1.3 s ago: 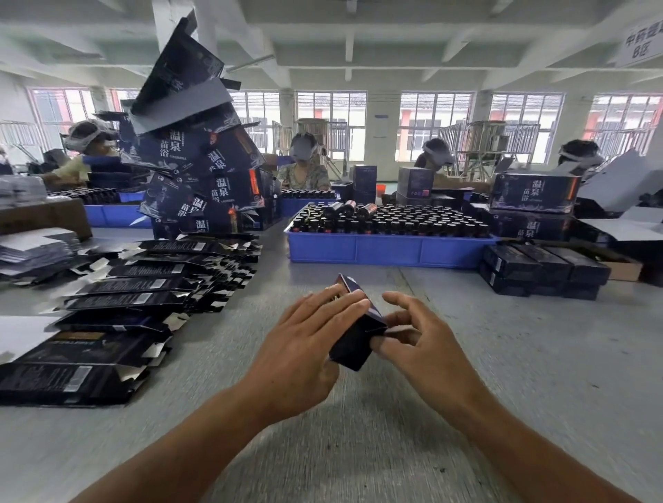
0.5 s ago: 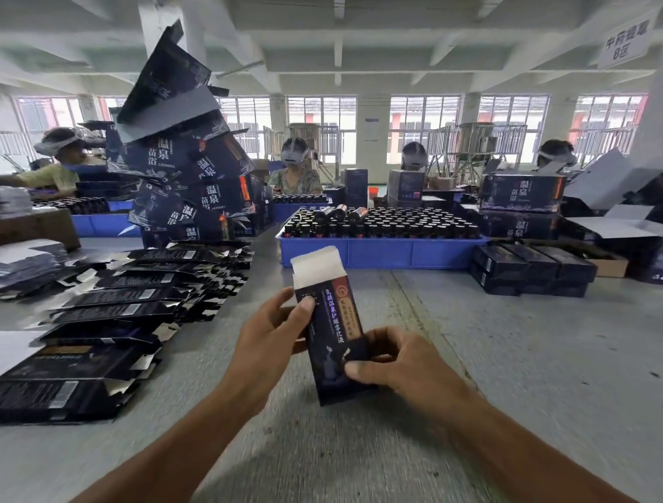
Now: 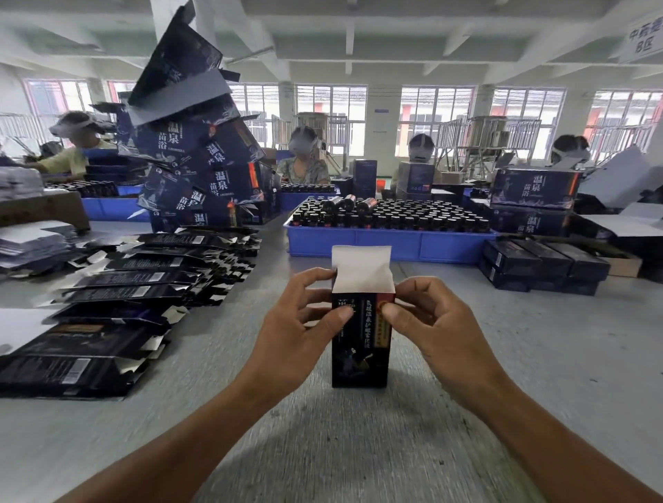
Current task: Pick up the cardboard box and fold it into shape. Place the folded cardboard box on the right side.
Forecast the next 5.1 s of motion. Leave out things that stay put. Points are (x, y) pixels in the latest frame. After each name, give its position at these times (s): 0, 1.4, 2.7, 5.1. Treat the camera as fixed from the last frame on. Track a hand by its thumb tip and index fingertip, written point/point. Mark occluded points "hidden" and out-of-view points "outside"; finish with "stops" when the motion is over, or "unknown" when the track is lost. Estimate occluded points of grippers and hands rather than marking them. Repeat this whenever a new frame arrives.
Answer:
left hand: (349, 309)/(334, 273) (337, 290)/(344, 289) (350, 324)/(354, 281) unknown
right hand: (385, 309)/(391, 295) (394, 292)/(387, 274) (379, 314)/(382, 277) unknown

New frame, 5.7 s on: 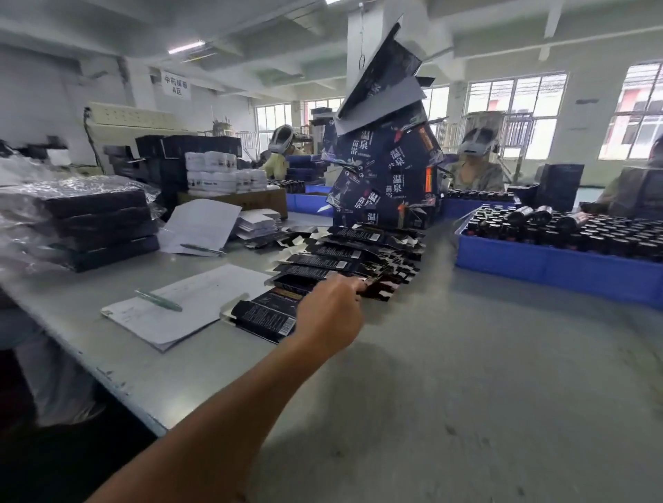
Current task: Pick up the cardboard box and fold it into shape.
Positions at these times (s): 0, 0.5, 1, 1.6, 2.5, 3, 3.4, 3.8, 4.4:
small dark printed cardboard box: hidden hidden hidden (500, 396) (550, 397) (551, 365) (533, 353) (570, 341) (573, 333)

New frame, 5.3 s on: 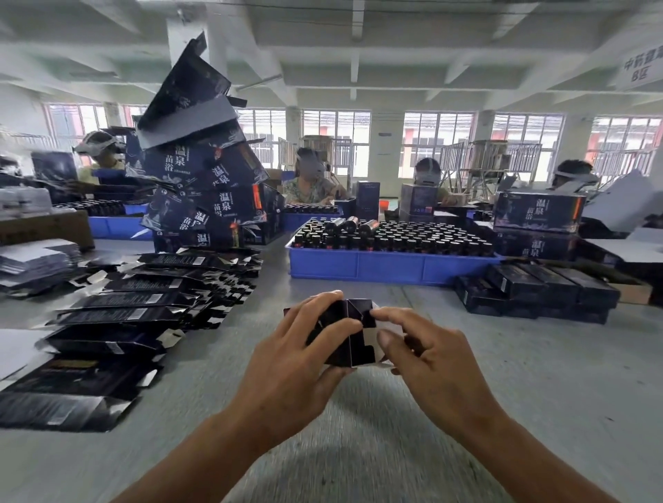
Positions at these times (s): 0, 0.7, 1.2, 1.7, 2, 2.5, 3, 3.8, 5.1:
small dark printed cardboard box: (342, 332) (339, 336) (336, 333) (335, 333) (348, 343) (353, 345) (352, 342) (340, 319) (354, 368)
left hand: (348, 370)/(356, 319) (343, 365)/(360, 324) (338, 367)/(356, 329) (345, 371)/(365, 327) (352, 379)/(358, 302) (359, 380)/(360, 307) (372, 359)/(362, 309) (336, 321)/(317, 298) (333, 326)/(345, 308)
right hand: (383, 333)/(367, 311) (366, 351)/(362, 313) (370, 354)/(358, 305) (372, 336)/(367, 310) (364, 344)/(366, 326) (365, 348)/(362, 333) (360, 354)/(357, 328) (345, 372)/(355, 348) (390, 324)/(370, 304)

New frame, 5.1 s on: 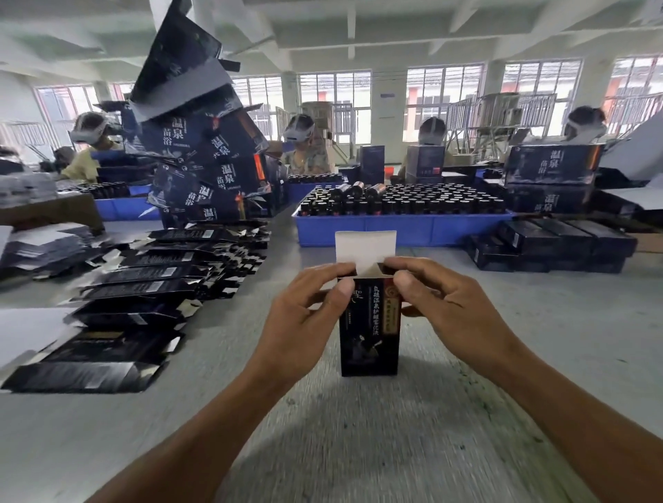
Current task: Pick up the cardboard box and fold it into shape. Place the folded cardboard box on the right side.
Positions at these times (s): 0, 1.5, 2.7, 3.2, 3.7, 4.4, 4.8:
small dark printed cardboard box: (369, 322) (368, 321) (377, 282) (492, 234) stops
small dark printed cardboard box: (95, 361) (95, 361) (95, 361) (95, 361) (95, 361) (95, 361) (156, 354)
left hand: (347, 283)/(357, 266) (340, 279)/(350, 261) (324, 301)/(302, 271) unknown
right hand: (403, 276)/(382, 259) (396, 282)/(388, 271) (390, 310)/(389, 277) (486, 240)/(496, 235) unknown

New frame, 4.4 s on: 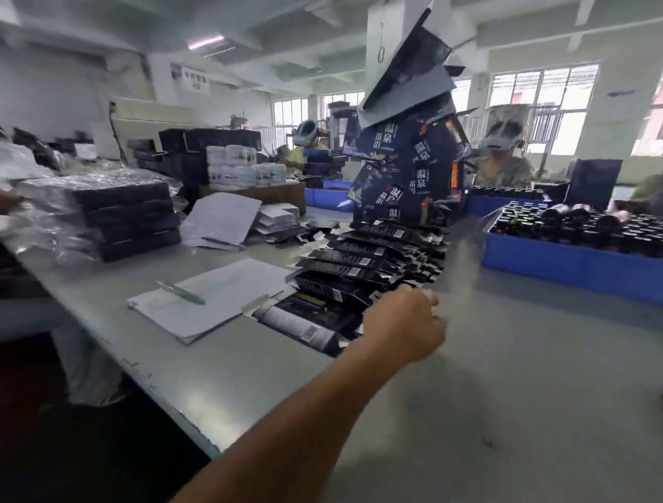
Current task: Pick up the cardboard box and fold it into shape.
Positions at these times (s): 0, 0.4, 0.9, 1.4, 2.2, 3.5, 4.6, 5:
small dark printed cardboard box: (308, 322) (351, 333) (420, 353) (514, 379) (580, 357) (581, 345) (596, 353) (605, 361)

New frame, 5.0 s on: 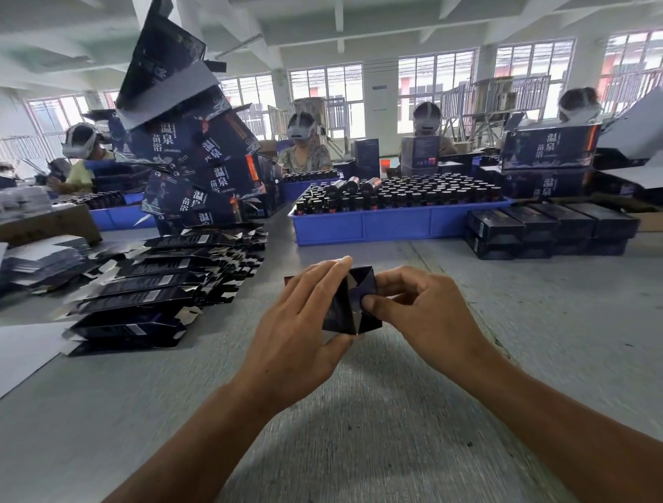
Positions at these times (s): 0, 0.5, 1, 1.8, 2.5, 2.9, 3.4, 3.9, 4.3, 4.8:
small dark printed cardboard box: (346, 301) (346, 298) (341, 285) (358, 313) (353, 317) stops
left hand: (349, 339)/(342, 258) (350, 335)/(337, 255) (346, 327)/(347, 256) (341, 310)/(331, 276) (331, 292)/(331, 261) (325, 285)/(335, 269) (323, 280)/(335, 268) (323, 283)/(327, 269) (323, 282)/(326, 274) (325, 275)/(314, 246)
right hand: (365, 298)/(364, 284) (365, 294)/(363, 280) (376, 295)/(385, 257) (377, 295)/(381, 261) (379, 281)/(368, 253) (381, 271)/(362, 262) (377, 270)/(369, 241) (380, 272)/(372, 255) (382, 273)/(370, 261) (382, 274)/(370, 264)

